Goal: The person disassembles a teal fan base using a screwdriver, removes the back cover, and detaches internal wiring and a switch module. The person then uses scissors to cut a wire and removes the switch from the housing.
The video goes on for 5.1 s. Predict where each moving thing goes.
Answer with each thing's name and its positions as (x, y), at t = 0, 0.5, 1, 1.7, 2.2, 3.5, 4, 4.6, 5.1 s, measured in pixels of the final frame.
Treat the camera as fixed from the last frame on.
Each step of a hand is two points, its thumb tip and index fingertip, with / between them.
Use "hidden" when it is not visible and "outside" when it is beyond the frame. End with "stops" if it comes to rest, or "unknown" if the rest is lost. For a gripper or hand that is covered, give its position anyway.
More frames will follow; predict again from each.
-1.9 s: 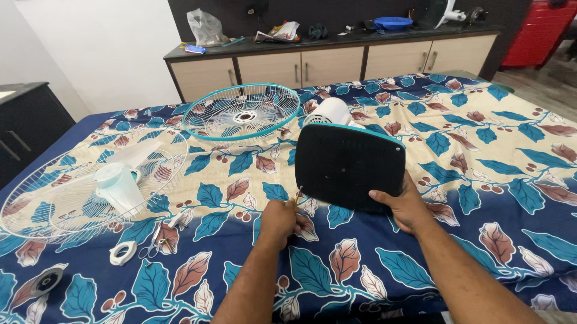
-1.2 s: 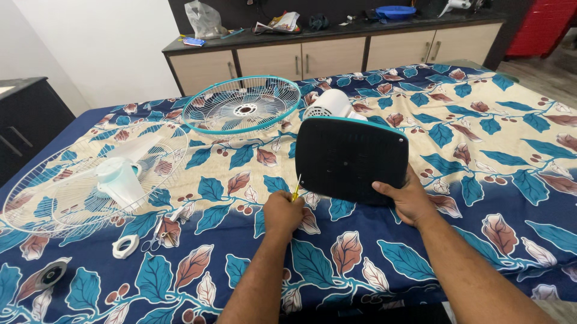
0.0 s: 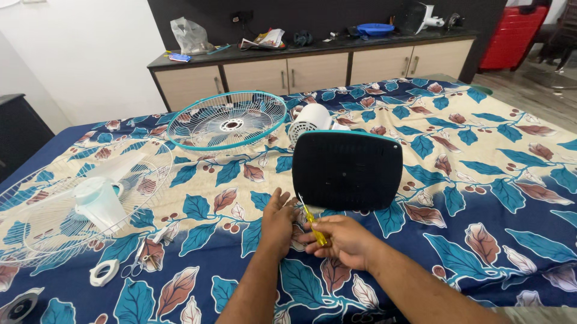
yellow screwdriver: (312, 221) (311, 226) (309, 227) (308, 225) (306, 220) (308, 220) (311, 222) (362, 196) (417, 185)
left hand: (290, 204)/(278, 187) (297, 211)/(298, 187) (299, 210)/(303, 186) (299, 211)/(302, 185) (298, 208)/(304, 187) (301, 208)/(304, 187) (303, 208)/(307, 188) (310, 205)/(298, 196) (305, 203)/(299, 201)
right hand: (316, 222)/(306, 227) (312, 226)/(306, 234) (314, 228)/(303, 234) (316, 230)/(303, 230) (306, 225)/(302, 232) (305, 215)/(300, 224) (304, 211)/(303, 220) (339, 203)/(358, 216) (397, 184)/(406, 187)

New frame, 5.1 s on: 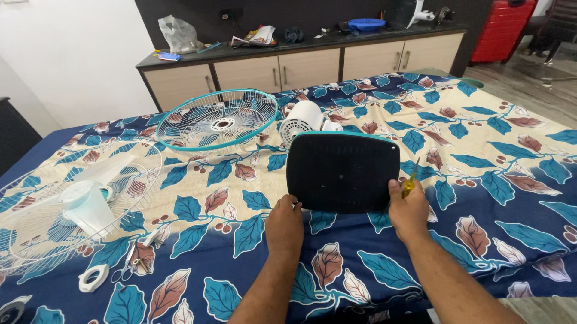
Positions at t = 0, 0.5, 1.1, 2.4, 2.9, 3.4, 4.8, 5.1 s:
yellow screwdriver: (410, 182) (403, 185) (403, 185) (270, 204) (159, 270) (149, 278) (380, 191) (386, 183)
black fan base cover: (343, 174) (338, 173) (338, 173) (355, 172) (355, 172) (355, 172) (324, 181) (328, 183)
left hand: (298, 203)/(292, 201) (293, 200)/(288, 201) (291, 193)/(287, 209) (222, 236)/(217, 242) (106, 297)/(100, 299) (110, 303)/(99, 302) (309, 192)/(268, 183) (310, 194)/(287, 183)
right hand: (391, 182)/(399, 184) (386, 182)/(397, 183) (385, 183)/(395, 187) (263, 211)/(263, 211) (154, 280)/(157, 273) (147, 292)/(150, 280) (374, 201)/(378, 186) (381, 198)/(388, 178)

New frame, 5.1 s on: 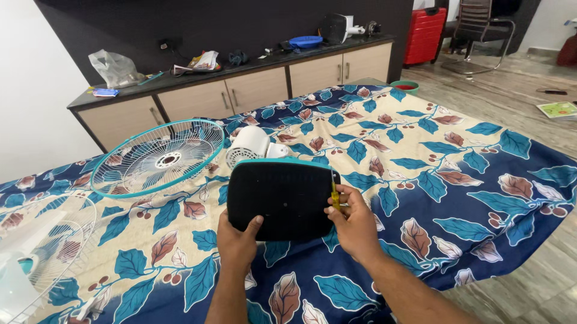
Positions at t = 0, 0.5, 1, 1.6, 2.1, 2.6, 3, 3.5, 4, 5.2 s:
yellow screwdriver: (334, 195) (331, 209) (327, 210) (330, 196) (331, 190) (331, 189) (339, 180) (350, 162) (344, 161) (339, 164)
black fan base cover: (283, 201) (277, 202) (280, 203) (278, 205) (278, 205) (269, 205) (287, 200) (292, 201) stops
teal fan base with white motor: (270, 159) (270, 162) (267, 161) (265, 162) (261, 163) (261, 167) (263, 161) stops
left hand: (262, 218)/(238, 209) (261, 224)/(233, 214) (260, 228)/(230, 211) (254, 233)/(231, 208) (253, 221)/(208, 207) (346, 221)/(341, 205) (263, 200)/(234, 180) (264, 205)/(242, 185) stops
right hand: (331, 211)/(335, 190) (332, 211)/(326, 202) (330, 210)/(319, 204) (334, 192)/(323, 196) (326, 184)/(327, 190) (340, 188)/(324, 193) (344, 176)/(335, 180) (356, 173)/(353, 162) (340, 164)/(347, 163) (335, 172)/(341, 163)

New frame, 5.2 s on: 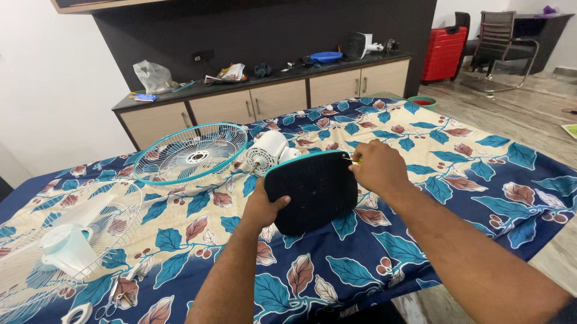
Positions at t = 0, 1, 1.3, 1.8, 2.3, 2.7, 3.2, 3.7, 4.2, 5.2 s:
left hand: (288, 199)/(269, 180) (287, 199)/(268, 180) (287, 199)/(268, 179) (287, 200)/(269, 181) (287, 201)/(268, 180) (287, 201)/(267, 179) (292, 215)/(278, 201) stops
right hand: (351, 168)/(357, 161) (355, 169)/(359, 164) (356, 169)/(360, 163) (356, 161)/(358, 162) (357, 165)/(360, 166) (364, 169)/(357, 169) (355, 180)/(352, 171) (354, 178)/(354, 169) (366, 174)/(359, 163) (360, 163)/(367, 162)

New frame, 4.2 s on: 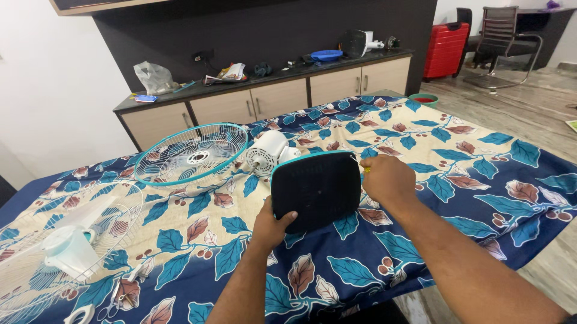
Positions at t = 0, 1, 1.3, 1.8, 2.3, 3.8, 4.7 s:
yellow screwdriver: (365, 168) (363, 160) (362, 159) (368, 159) (355, 152) (350, 154) (319, 181)
black fan base cover: (316, 192) (317, 191) (317, 191) (317, 191) (315, 193) (319, 191) (286, 196)
left hand: (295, 214)/(280, 196) (295, 214)/(281, 196) (295, 214)/(279, 196) (296, 215)/(279, 197) (296, 217)/(279, 200) (295, 216)/(277, 199) (254, 204)/(231, 188)
right hand: (369, 173)/(362, 162) (363, 162)/(369, 160) (358, 162)/(369, 161) (356, 168)/(357, 166) (348, 156)/(355, 158) (350, 159)/(363, 154) (320, 183)/(326, 175)

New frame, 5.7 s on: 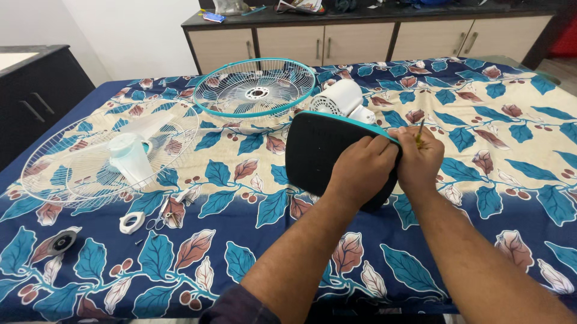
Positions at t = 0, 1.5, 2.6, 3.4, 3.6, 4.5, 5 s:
yellow screwdriver: (419, 137) (201, 209) (172, 207) (177, 214) stops
black fan base cover: (329, 155) (345, 166) (345, 166) (336, 168) (334, 166) (266, 160) (151, 177)
teal fan base with white motor: (350, 119) (338, 114) (338, 114) (346, 125) (350, 124) (348, 147) (348, 147)
left hand: (389, 157)/(393, 150) (136, 219)/(134, 224) (117, 231)/(102, 228) (298, 165)/(282, 157) (295, 167)/(283, 161) (221, 180)/(225, 173) (114, 214)/(110, 211)
right hand: (402, 131)/(393, 133) (198, 219)/(201, 209) (183, 209)/(176, 196) (380, 152)/(403, 144) (375, 176)/(398, 174) (376, 189)/(407, 177) (253, 232)/(260, 219)

